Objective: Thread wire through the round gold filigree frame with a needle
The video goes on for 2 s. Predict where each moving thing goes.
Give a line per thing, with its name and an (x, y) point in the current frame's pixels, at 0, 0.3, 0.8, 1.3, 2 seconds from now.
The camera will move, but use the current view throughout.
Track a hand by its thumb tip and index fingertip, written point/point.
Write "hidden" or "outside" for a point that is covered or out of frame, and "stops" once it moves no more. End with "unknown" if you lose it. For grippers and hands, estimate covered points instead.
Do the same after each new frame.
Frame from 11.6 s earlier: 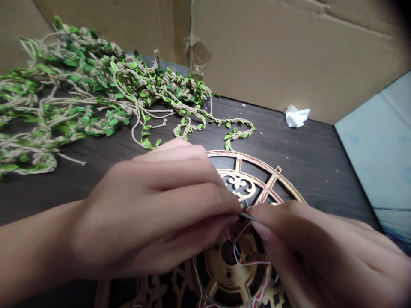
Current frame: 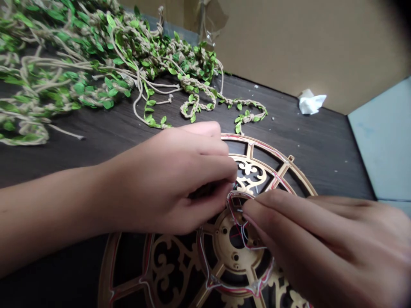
thin red and white wire: (243, 228) (242, 227) (244, 224) (248, 221) (247, 221)
small metal needle: (240, 211) (241, 211) (244, 207) (256, 200) (253, 196)
left hand: (226, 186)/(214, 197) (225, 189)/(213, 197) (224, 185)/(226, 193) (234, 205)/(240, 211) (244, 205)/(243, 207)
right hand: (273, 229)/(258, 227) (262, 240)/(256, 222) (267, 221)/(265, 227) (276, 224)/(270, 212) (272, 218)/(264, 206)

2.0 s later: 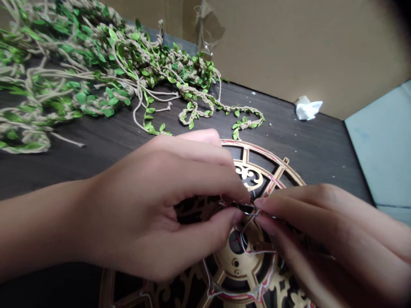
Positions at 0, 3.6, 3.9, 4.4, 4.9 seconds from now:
thin red and white wire: (243, 229) (253, 227) (258, 221) (250, 215) (244, 224)
left hand: (240, 214)/(239, 216) (226, 169)/(239, 164) (222, 151)/(234, 151) (187, 153)/(192, 129) (149, 167)/(168, 130)
right hand: (268, 227)/(260, 215) (320, 203)/(335, 179) (289, 207)/(273, 190) (281, 205)/(266, 195) (265, 203)/(264, 194)

